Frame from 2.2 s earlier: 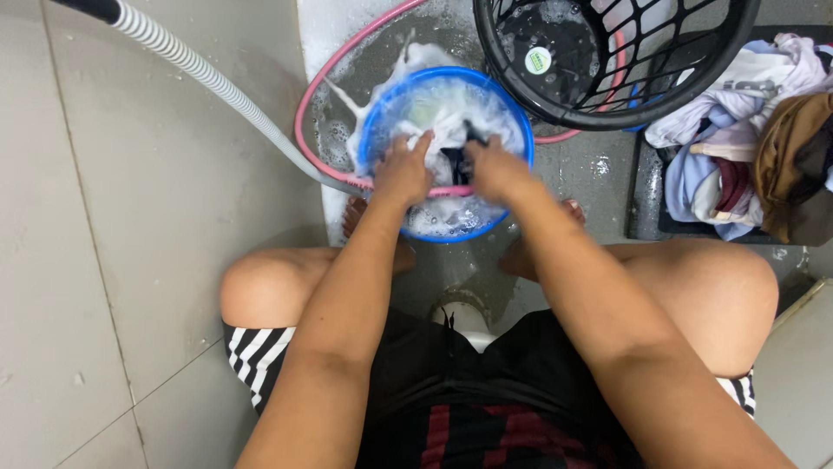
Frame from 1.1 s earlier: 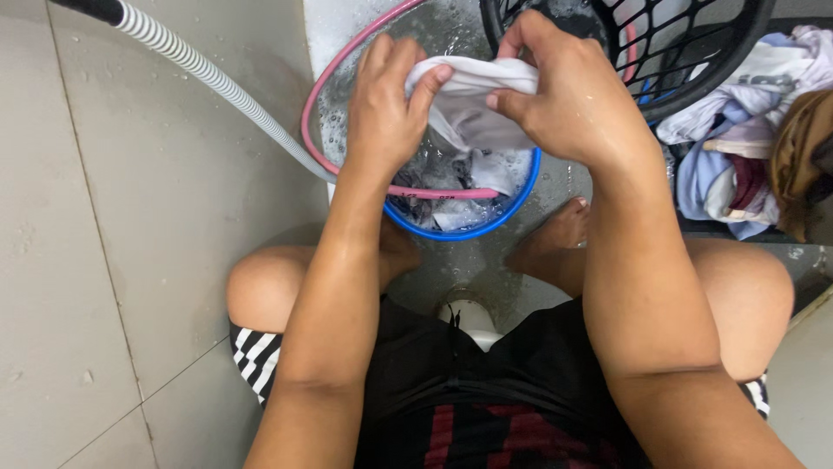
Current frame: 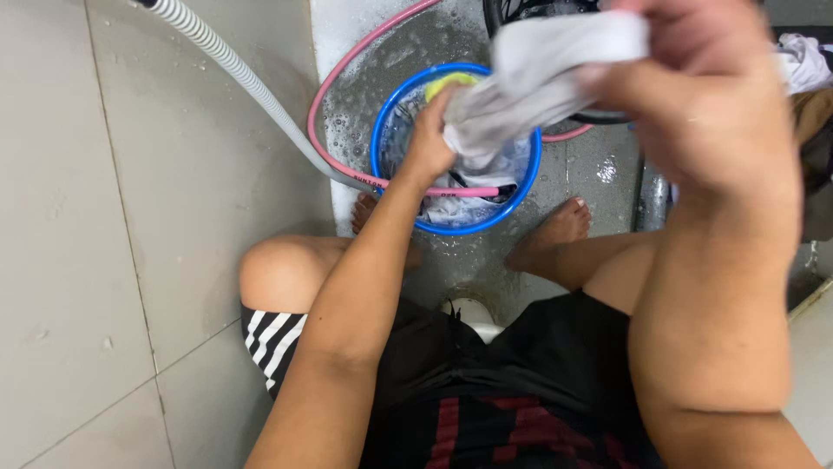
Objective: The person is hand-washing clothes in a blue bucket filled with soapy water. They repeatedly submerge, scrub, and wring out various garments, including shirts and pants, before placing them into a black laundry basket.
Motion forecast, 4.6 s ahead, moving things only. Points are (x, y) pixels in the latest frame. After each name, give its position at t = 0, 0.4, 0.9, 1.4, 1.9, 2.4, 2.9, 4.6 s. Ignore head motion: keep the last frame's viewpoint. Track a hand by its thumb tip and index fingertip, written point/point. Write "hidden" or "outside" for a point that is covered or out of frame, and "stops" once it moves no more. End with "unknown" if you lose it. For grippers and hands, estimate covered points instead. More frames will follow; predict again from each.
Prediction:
white garment: (534, 81) (512, 122) (559, 94) (466, 151) (510, 135) (499, 163) (532, 138) hidden
left hand: (481, 123)/(465, 83) (496, 118)/(489, 78) (495, 132)/(487, 104) (420, 116)/(428, 110) (560, 206)/(566, 205) (540, 225)/(544, 235) (481, 119)/(471, 102) (532, 173)/(534, 152)
right hand: (588, 84)/(595, 47) (483, 160)/(503, 104) (575, 72)/(614, 40) (456, 201)/(503, 99) (518, 119)/(497, 123) (493, 164)/(484, 156) (568, 104)/(572, 87) unknown

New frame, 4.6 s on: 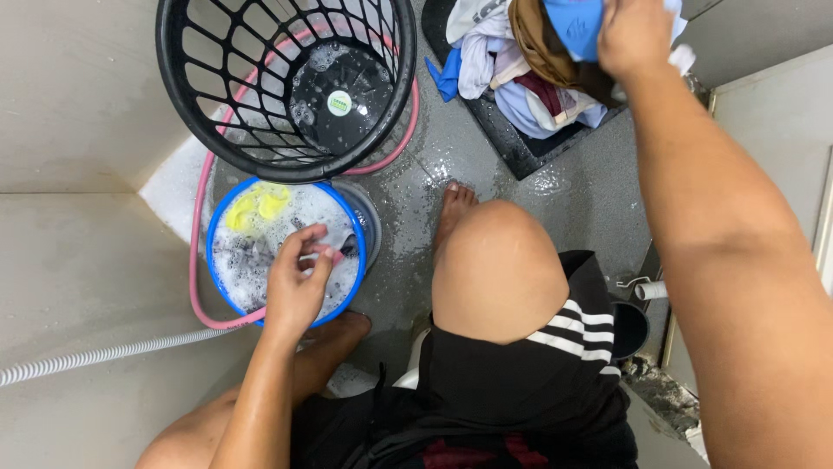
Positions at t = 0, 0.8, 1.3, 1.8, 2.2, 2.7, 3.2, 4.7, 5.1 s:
light gray garment with patterned trim: hidden hidden (300, 245) (173, 269) (275, 249) (310, 248) (219, 279) (222, 268) (212, 289)
left hand: (329, 254)/(323, 232) (275, 270)/(252, 246) (277, 259)/(268, 251) (152, 276)/(122, 271) (272, 280)/(264, 262) (316, 285)/(287, 245) (267, 285)/(214, 239) (198, 284)/(122, 301) (189, 309)/(150, 292)

